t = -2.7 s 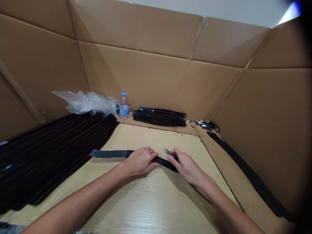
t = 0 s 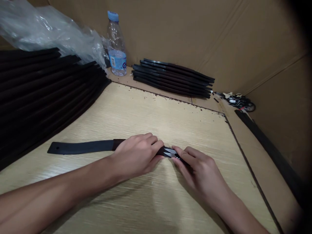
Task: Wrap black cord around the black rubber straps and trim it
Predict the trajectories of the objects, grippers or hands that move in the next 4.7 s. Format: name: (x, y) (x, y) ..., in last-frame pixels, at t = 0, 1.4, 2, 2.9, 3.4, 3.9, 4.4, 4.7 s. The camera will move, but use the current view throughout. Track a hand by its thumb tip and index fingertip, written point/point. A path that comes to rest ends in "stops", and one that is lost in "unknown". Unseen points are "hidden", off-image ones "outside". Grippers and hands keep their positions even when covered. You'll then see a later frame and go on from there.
left hand: (164, 156)/(161, 150) (162, 155)/(159, 148) (163, 156)/(160, 148) (163, 161)/(163, 152) (165, 164)/(163, 154) (166, 165)/(161, 157) (163, 164)/(162, 155) (163, 163)/(162, 153)
right hand: (176, 160)/(170, 147) (177, 159)/(170, 145) (178, 158)/(171, 144) (173, 160)/(166, 151) (181, 164)/(170, 150) (176, 165)/(165, 154) (180, 167)/(173, 151) (178, 169)/(170, 152)

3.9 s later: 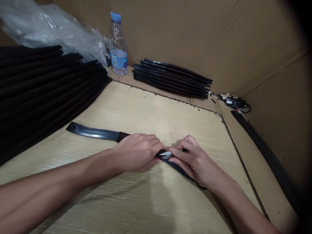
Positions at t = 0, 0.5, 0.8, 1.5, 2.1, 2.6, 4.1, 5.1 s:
black rubber strap with cord wrapping: (140, 144) (141, 144) (140, 144) (140, 144) (141, 146) (141, 145) (141, 146) (147, 133)
black-handled thread snips: (174, 155) (176, 157) (175, 158) (171, 156) (171, 157) (171, 157) (189, 144) hidden
left hand: (164, 161)/(160, 153) (162, 160)/(161, 151) (162, 160)/(161, 150) (162, 161)/(161, 151) (163, 161)/(161, 152) (162, 162)/(161, 152) (161, 165)/(164, 153) (135, 135)/(143, 127)
right hand: (174, 162)/(164, 150) (177, 163)/(171, 148) (176, 165)/(169, 149) (173, 163)/(164, 153) (173, 163)/(163, 150) (173, 163)/(164, 148) (184, 142)/(181, 132) (180, 156)/(174, 144)

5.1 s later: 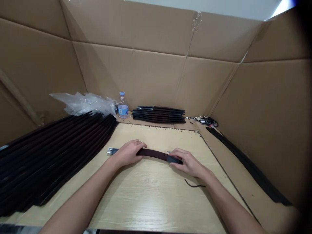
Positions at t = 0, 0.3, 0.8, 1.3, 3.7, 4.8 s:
black rubber strap with cord wrapping: (149, 153) (151, 150) (158, 151) (159, 152) hidden hidden
thin black cord: (195, 186) (195, 186) (195, 186) (195, 186) hidden (255, 202)
left hand: (141, 155)/(146, 149) (140, 152)/(143, 147) (146, 150)/(145, 147) (148, 151)/(146, 151) unknown
right hand: (172, 164)/(168, 157) (174, 159)/(170, 151) (173, 156)/(168, 152) (171, 156)/(167, 152) (128, 151)/(128, 146) (233, 167)/(229, 162)

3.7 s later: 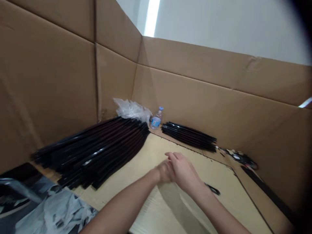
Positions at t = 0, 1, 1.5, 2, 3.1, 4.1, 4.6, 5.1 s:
black rubber strap: (274, 197) (274, 197) (274, 197) (281, 205) hidden (206, 148) (245, 169) (199, 169)
thin black cord: hidden outside outside outside outside (208, 164) (201, 169) (189, 166)
right hand: (168, 162)/(165, 157) (295, 232)/(286, 221) outside/(291, 224) outside unknown

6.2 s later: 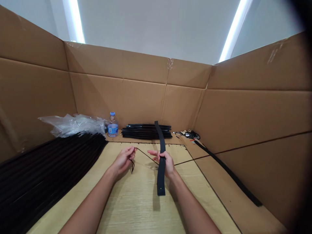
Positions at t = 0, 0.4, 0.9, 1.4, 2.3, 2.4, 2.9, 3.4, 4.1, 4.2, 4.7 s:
black rubber strap: (162, 158) (170, 153) (167, 154) (168, 150) (169, 161) (168, 159) (166, 145) (164, 154) (162, 160) stops
thin black cord: (151, 159) (142, 162) (148, 161) (145, 165) (148, 166) (148, 166) (149, 167) (156, 170) (158, 171) stops
left hand: (135, 148)/(134, 151) (94, 143)/(94, 145) (131, 153)/(128, 153) (117, 143)/(115, 146) (117, 141)/(115, 140) (121, 141)/(119, 141) (130, 144)/(129, 145) (142, 154)/(143, 156) (146, 155)/(145, 157) stops
right hand: (160, 154)/(159, 159) (168, 151)/(166, 155) (164, 156)/(158, 150) (166, 145)/(163, 143) (162, 149)/(161, 144) (165, 149)/(162, 144) (165, 148)/(161, 147) (158, 155)/(156, 147) (152, 160)/(156, 157) (153, 158)/(156, 157) (154, 162)/(154, 158)

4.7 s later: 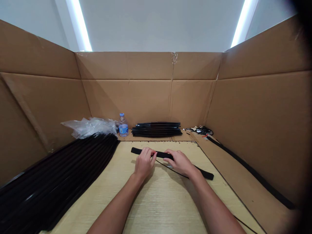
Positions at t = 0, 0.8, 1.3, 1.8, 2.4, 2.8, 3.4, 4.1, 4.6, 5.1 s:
black rubber strap: (172, 158) (177, 161) (177, 160) (177, 160) (180, 163) (182, 165) (186, 160) (173, 142) (169, 131) (176, 135)
thin black cord: (170, 169) (172, 170) (173, 170) (173, 170) (174, 175) (174, 176) (168, 173) (162, 171) (153, 161) (159, 164)
left hand: (156, 154)/(156, 155) (159, 156)/(158, 157) (160, 155)/(159, 157) (159, 156)/(159, 157) (161, 158)/(160, 159) (162, 159)/(161, 159) unknown
right hand: (165, 158)/(164, 155) (168, 160)/(168, 159) (165, 155)/(166, 159) (163, 159)/(166, 157) (163, 158)/(167, 160) (165, 158)/(168, 161) (168, 156)/(172, 157) (155, 142)/(164, 148) (160, 126)/(164, 135) (160, 128)/(164, 133)

